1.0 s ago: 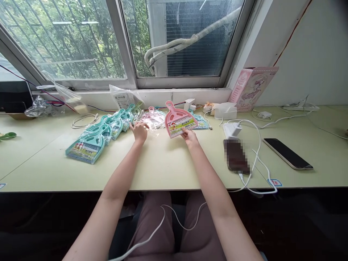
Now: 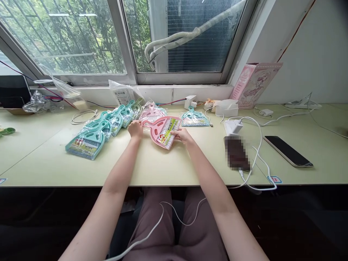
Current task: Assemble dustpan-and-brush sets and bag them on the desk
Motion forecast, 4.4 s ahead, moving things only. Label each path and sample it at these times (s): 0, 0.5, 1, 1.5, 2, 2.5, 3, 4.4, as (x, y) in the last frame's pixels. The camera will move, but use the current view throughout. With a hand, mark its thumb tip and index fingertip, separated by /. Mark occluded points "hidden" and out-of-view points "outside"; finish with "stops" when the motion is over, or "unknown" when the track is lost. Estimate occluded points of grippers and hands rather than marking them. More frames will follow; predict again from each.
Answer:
pink dustpan-and-brush set: (164, 131) (164, 131) (169, 121) (172, 120) (173, 119) (179, 115) (177, 117) (164, 124)
clear plastic bag: (147, 114) (148, 112) (149, 106) (153, 104) (160, 101) (163, 96) (156, 97) (150, 94)
left hand: (142, 123)/(142, 123) (139, 121)/(140, 121) (149, 119)/(151, 118) (150, 118)/(153, 117) (160, 121)/(155, 115) (158, 116)/(164, 115) (160, 124)/(158, 116) (153, 117)/(151, 112)
right hand: (170, 133)/(171, 130) (170, 133)/(171, 130) (173, 126)/(175, 125) (175, 126)/(178, 125) (175, 125)/(178, 123) (180, 122)/(183, 120) (179, 124)/(182, 122) (171, 128)/(172, 126)

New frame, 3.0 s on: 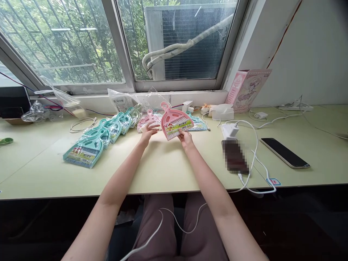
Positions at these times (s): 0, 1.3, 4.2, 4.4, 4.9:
pink dustpan-and-brush set: (176, 122) (163, 129) (159, 128) (172, 121) (174, 122)
clear plastic bag: (154, 104) (148, 102) (156, 120) (170, 117) (174, 120)
left hand: (159, 130)/(157, 122) (152, 123)/(150, 118) (159, 123)/(166, 124) (150, 118)/(160, 118) (171, 133)/(160, 120)
right hand: (178, 129)/(181, 127) (170, 133)/(171, 131) (164, 133)/(166, 131) (175, 129)/(177, 126) (178, 129)/(178, 127)

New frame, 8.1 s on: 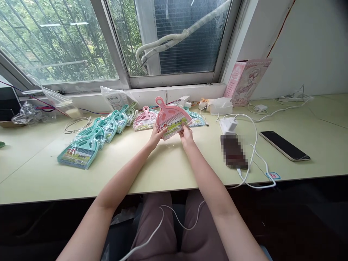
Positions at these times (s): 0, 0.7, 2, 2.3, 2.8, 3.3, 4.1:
left hand: (168, 127)/(163, 120) (173, 132)/(169, 122) (169, 132)/(166, 125) stops

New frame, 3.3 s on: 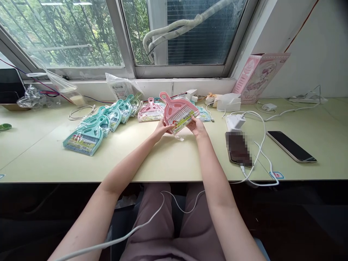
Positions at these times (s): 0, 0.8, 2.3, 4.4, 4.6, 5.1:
pink dustpan-and-brush set: (179, 113) (179, 113) (162, 110) (164, 119) (165, 118) (168, 117)
clear plastic bag: (179, 115) (179, 115) (163, 112) (164, 119) (165, 118) (168, 117)
left hand: (176, 126)/(172, 120) (174, 125)/(171, 120) (159, 120)/(156, 115) (156, 125)/(154, 121) (158, 126)/(151, 124) (160, 126)/(156, 124)
right hand: (190, 116)/(189, 115) (190, 117)/(189, 116) (189, 118)/(190, 115) (179, 121)/(179, 122) (180, 119)/(180, 121) (183, 118)/(184, 119)

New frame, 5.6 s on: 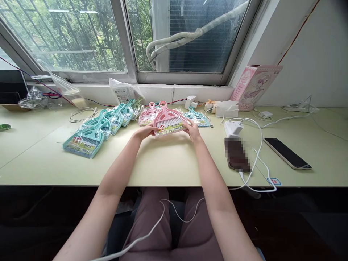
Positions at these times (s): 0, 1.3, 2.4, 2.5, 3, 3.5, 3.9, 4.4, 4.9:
pink dustpan-and-brush set: (170, 120) (172, 117) (173, 119) (173, 119) (163, 118) (156, 118) (152, 119) stops
clear plastic bag: (170, 120) (172, 117) (173, 119) (173, 119) (163, 118) (156, 118) (152, 119) stops
teal dustpan-and-brush set: (197, 119) (197, 119) (197, 119) (197, 119) (197, 119) (197, 119) (189, 121) (183, 123) (184, 124)
left hand: (161, 131)/(160, 127) (162, 121)/(155, 109) (166, 127)/(156, 111) (166, 127)/(156, 110) (154, 122)/(146, 107) unknown
right hand: (182, 124)/(184, 120) (181, 123)/(182, 122) (185, 120)/(183, 124) (185, 120)/(183, 124) (180, 124)/(185, 120) (192, 127)/(197, 115) (186, 123)/(192, 114) (186, 121)/(187, 118) (197, 127)/(200, 121)

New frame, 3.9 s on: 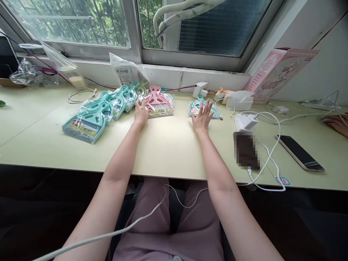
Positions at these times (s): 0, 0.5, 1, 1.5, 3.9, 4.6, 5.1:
teal dustpan-and-brush set: (203, 109) (197, 111) (195, 113) (205, 117) (175, 102) (182, 101) (182, 103)
left hand: (149, 110)/(149, 102) (160, 110)/(166, 106) (166, 115)/(171, 116) (165, 113)/(169, 116) (159, 101)/(159, 99) unknown
right hand: (194, 113)/(201, 102) (195, 109)/(196, 106) (205, 118)/(209, 111) (218, 109)/(215, 106) (173, 117)/(171, 118) (181, 111)/(183, 112) (181, 111)/(183, 111)

